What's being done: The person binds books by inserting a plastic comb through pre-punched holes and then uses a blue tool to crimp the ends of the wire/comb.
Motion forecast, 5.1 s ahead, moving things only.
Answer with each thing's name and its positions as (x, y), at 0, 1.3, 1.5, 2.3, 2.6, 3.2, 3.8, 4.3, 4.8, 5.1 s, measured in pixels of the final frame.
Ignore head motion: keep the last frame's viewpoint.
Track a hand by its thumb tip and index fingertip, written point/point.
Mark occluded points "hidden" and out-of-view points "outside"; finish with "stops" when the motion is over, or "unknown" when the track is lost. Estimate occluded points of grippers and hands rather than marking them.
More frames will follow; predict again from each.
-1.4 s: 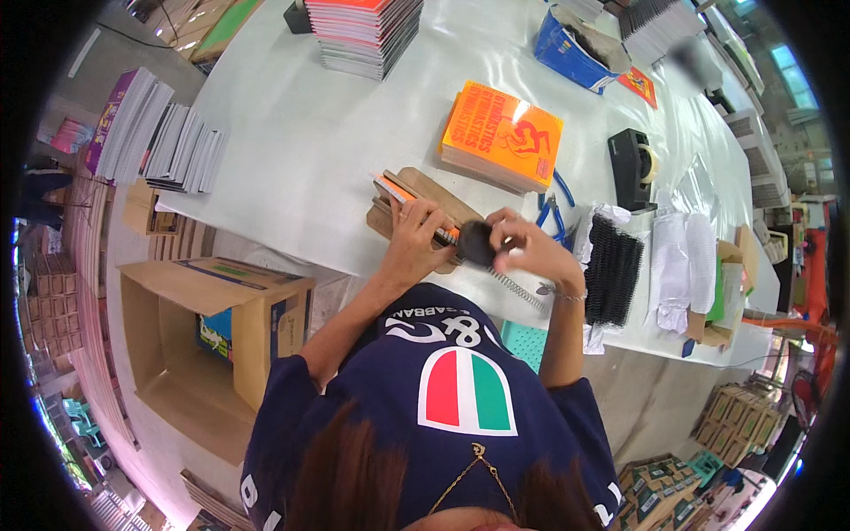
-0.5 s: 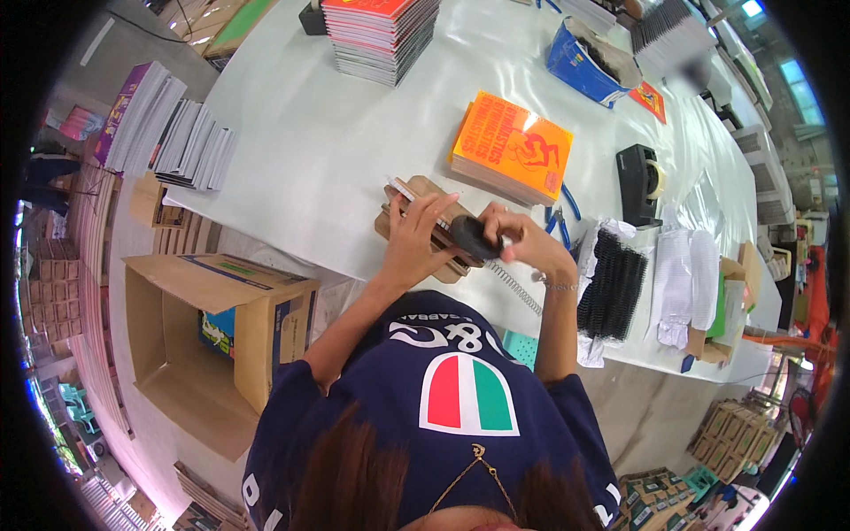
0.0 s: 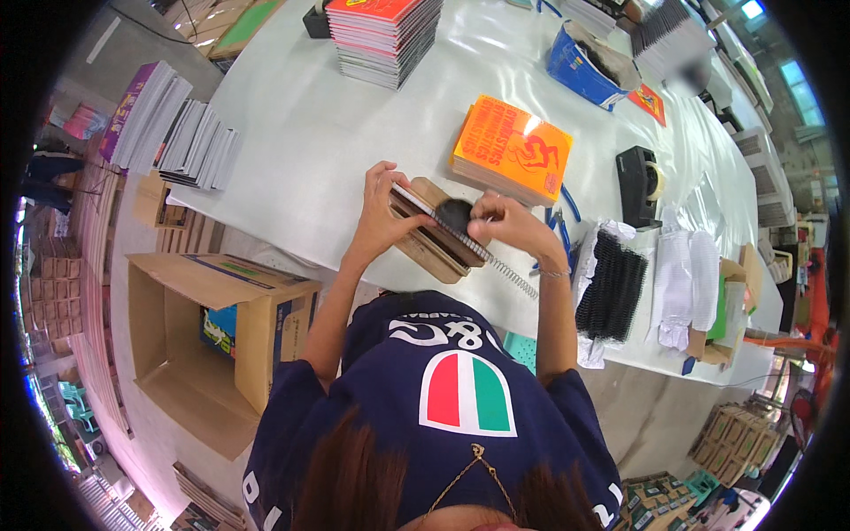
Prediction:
black rubber pad: (454, 215) (428, 190) (419, 193) (434, 188) (455, 209) stops
orange gymnastics notebook: (434, 222) (441, 220) (439, 222) (438, 221) (454, 236) (461, 239) (462, 241) (467, 243) (462, 240) (414, 189)
blue-handled crimping pliers: hidden hidden hidden (571, 266) (559, 275) (537, 290) (411, 273) (411, 271) (539, 284) (553, 280)
black spiral binding coil: (483, 254) (465, 234) (460, 234) (451, 223) (465, 231) (469, 235) (467, 236) (469, 237) (468, 234) (401, 153)
left hand: (425, 219)/(407, 185) (409, 197)/(402, 177) (408, 200)/(401, 176) (411, 199)/(407, 181) (416, 237)/(405, 227) (420, 239)/(421, 229) (421, 242)/(426, 227) (412, 244)/(425, 229) (415, 241)/(424, 225) (332, 193)/(333, 182)
right hand: (465, 236)/(477, 228) (441, 200)/(453, 206) (430, 201)/(447, 205) (434, 209)/(458, 215) (534, 242)/(554, 235) (534, 288)/(572, 282) (410, 280)/(425, 254) (405, 277)/(418, 253) (531, 284)/(546, 272) (550, 275)/(561, 263)

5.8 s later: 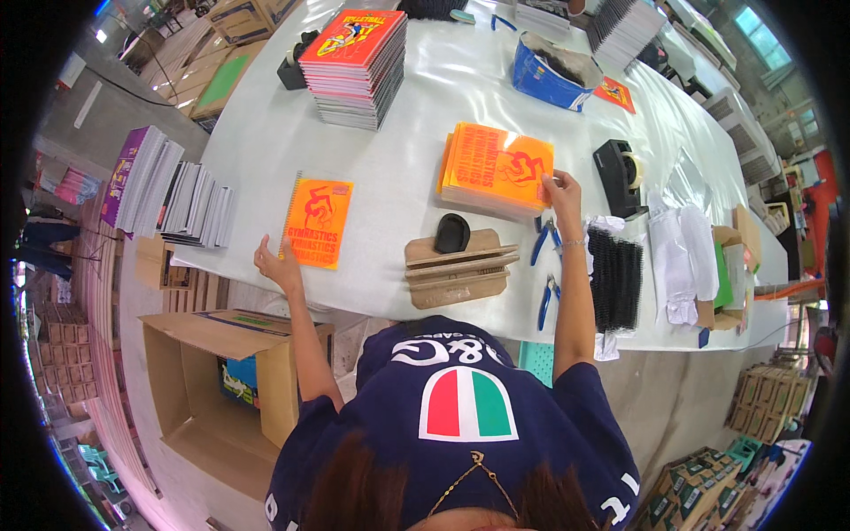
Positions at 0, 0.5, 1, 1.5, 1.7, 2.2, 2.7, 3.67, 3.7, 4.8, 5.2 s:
orange gymnastics notebook: (502, 163) (558, 224) (450, 262) (420, 252) (425, 253) stops
black spiral binding coil: hidden hidden hidden hidden hidden hidden hidden (603, 249) (604, 250) (527, 264) (523, 272)
left hand: (283, 239)/(264, 237) (335, 244)/(318, 230) (422, 279)/(405, 245) (395, 260)/(376, 213) (402, 257)/(376, 215) (447, 276)/(432, 256) (491, 268)/(467, 248) (482, 264)/(467, 251) (482, 263)/(468, 251) (486, 264)/(480, 255) (487, 270)/(479, 260)
right hand: (542, 174)/(546, 170) (579, 228)/(588, 213) (509, 267)/(503, 238) (586, 247)/(595, 232) (584, 250)/(590, 231) (583, 247)/(591, 232) (580, 238)/(589, 228) (607, 235)/(594, 225) (613, 235)/(598, 223) (520, 263)/(515, 253) (504, 263)/(498, 260)

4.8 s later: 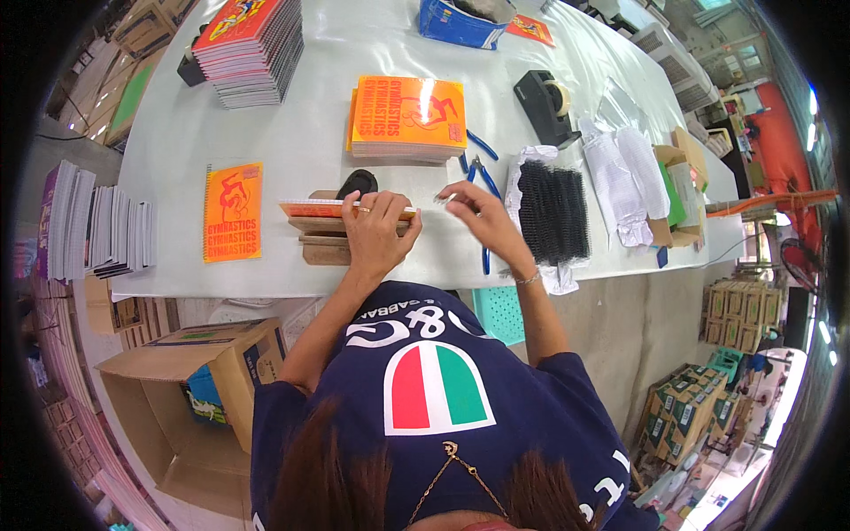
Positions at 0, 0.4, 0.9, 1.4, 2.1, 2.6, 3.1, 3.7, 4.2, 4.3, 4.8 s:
black rubber pad: (359, 185) (359, 185) (359, 185) (359, 185) (357, 190) (419, 196) (424, 194) (413, 206) (408, 237) (401, 200) (390, 208)
black spiral binding coil: (458, 206) (455, 215) (456, 213) (464, 213) (444, 229) (447, 231) (447, 232) (436, 235) (439, 244) (426, 236) (415, 233)
left hand: (414, 214)/(405, 206) (416, 221)/(405, 211) (416, 220)/(408, 211) (415, 219)/(410, 206) (403, 228)/(405, 217) (407, 233)/(405, 220) (411, 230)/(403, 218) (388, 227)/(369, 211) (379, 230)/(364, 214) (380, 236)/(365, 218) (381, 231)/(363, 199)
right hand: (450, 206)/(443, 197) (432, 209)/(425, 207) (427, 215)/(428, 209) (427, 220)/(426, 213) (363, 203)/(348, 179) (421, 207)/(408, 181) (423, 221)/(413, 182) (420, 221)/(402, 200) (433, 260)/(389, 226) (399, 221)/(389, 188) (398, 222)/(376, 199)

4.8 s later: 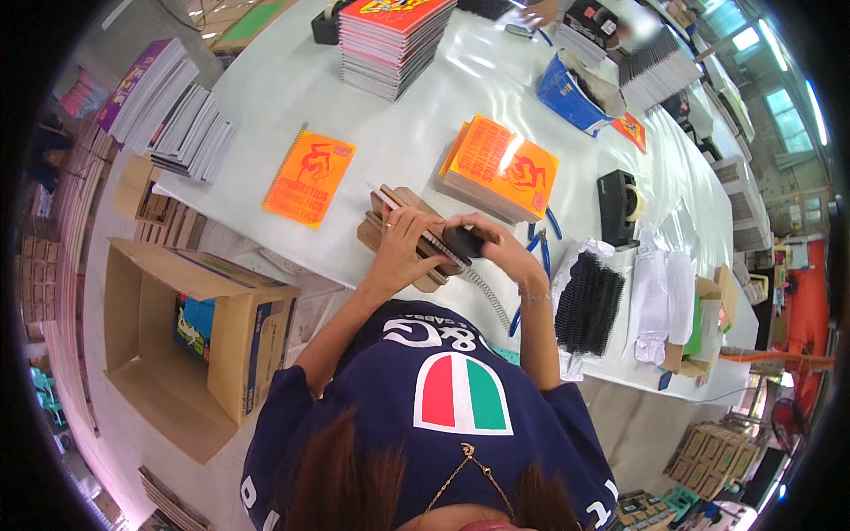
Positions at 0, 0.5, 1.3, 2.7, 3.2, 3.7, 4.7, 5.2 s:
black rubber pad: (464, 242) (451, 238) (439, 212) (415, 182) (405, 182) (452, 209) stops
orange gymnastics notebook: (417, 226) (412, 220) (419, 224) (418, 220) (416, 221) (424, 227) (459, 231) (460, 231)
blue-handled crimping pliers: (518, 313) (518, 313) (518, 313) (518, 313) (518, 313) (518, 313) (421, 261) (424, 275)
black spiral binding coil: (471, 272) (470, 268) (460, 253) (436, 230) (428, 227) (430, 222) (466, 225) (464, 225)
left hand: (440, 257)/(438, 222) (439, 255)/(435, 203) (403, 224)/(389, 183) (388, 202)/(389, 173) (384, 192)/(384, 162) (390, 210)/(386, 198) (414, 236)/(420, 220) (408, 237)/(418, 221)
right hand: (462, 256)/(449, 228) (455, 277)/(438, 225) (428, 229)/(425, 203) (406, 177)/(411, 175) (393, 185)/(393, 169) (490, 237)/(498, 223) (412, 274)/(417, 249) (421, 258)/(413, 251)

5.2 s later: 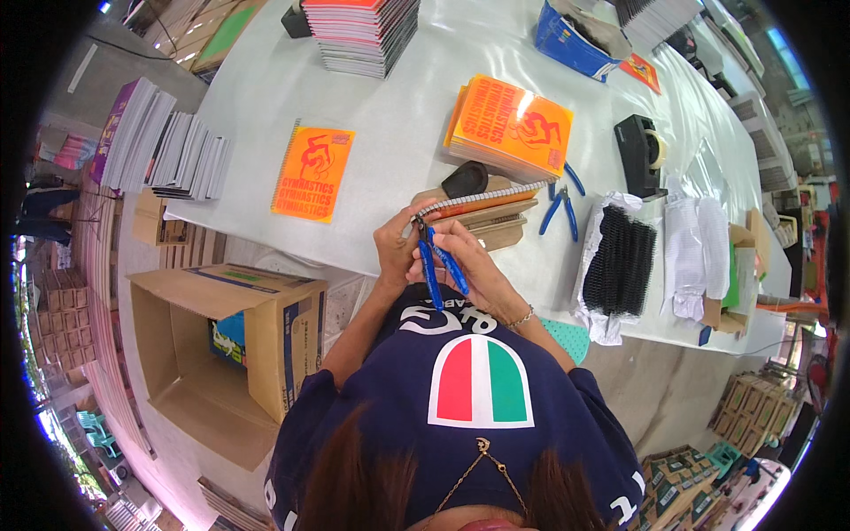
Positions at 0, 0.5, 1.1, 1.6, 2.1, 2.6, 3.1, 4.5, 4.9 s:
orange gymnastics notebook: (475, 204) (469, 206) (316, 177) stops
orange gymnastics notebook: (513, 123) (513, 123) (513, 123) (513, 123) (513, 123) (513, 123) (513, 126) (446, 208) (445, 204)
blue-handled crimping pliers: (437, 263) (553, 250) (554, 261) stops
black spiral binding coil: (479, 196) (475, 202) (353, 184) (345, 186) stops
left hand: (422, 219)/(429, 200) (417, 216)/(421, 208) (322, 139)/(324, 124) (295, 176)/(282, 162) (293, 221)/(287, 185) (295, 217)/(287, 188) (293, 218)/(286, 193) (404, 211)/(396, 181) (404, 191)/(381, 158)
right hand: (436, 241)/(427, 234) (546, 257)/(556, 242) (546, 255)/(558, 239) unknown

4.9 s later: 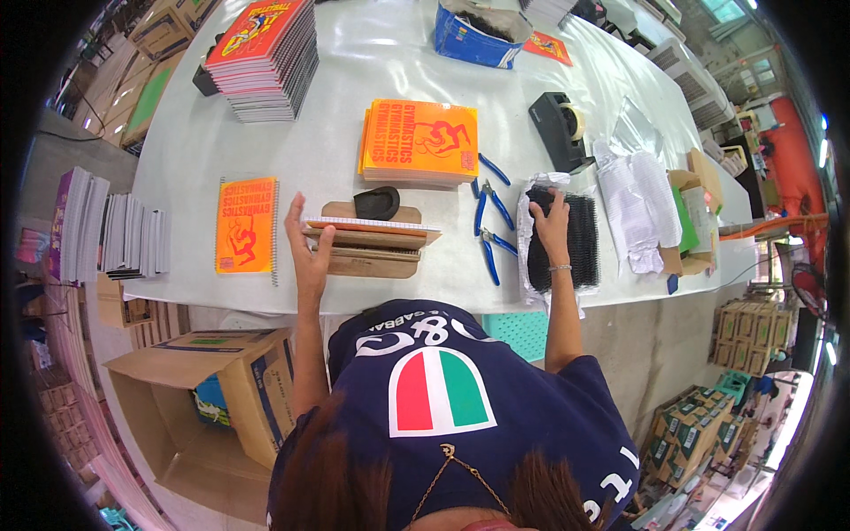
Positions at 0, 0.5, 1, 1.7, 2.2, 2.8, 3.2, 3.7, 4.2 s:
black rubber pad: (376, 203) (376, 203) (376, 203) (376, 203) (376, 203) (376, 203) (376, 203) (379, 208) (432, 208)
black spiral binding coil: hidden (558, 212) (506, 230) (476, 222) (466, 226) (464, 232) (464, 235) (459, 257) (462, 263)
left hand: (330, 226)/(302, 199) (433, 241)/(417, 212) (439, 233)/(411, 217) (436, 231)/(418, 221) (435, 231)/(421, 223) (435, 240)/(424, 229) (435, 239)/(435, 225) (428, 257)/(429, 246) (431, 260)/(429, 243)
right hand: (533, 204)/(546, 190) (554, 202)/(559, 193) (498, 225)/(497, 217) (464, 230)/(458, 214) (449, 234)/(447, 222) (449, 232)/(444, 224) (449, 235)/(446, 229) (395, 225)/(380, 199) (441, 231)/(446, 213)

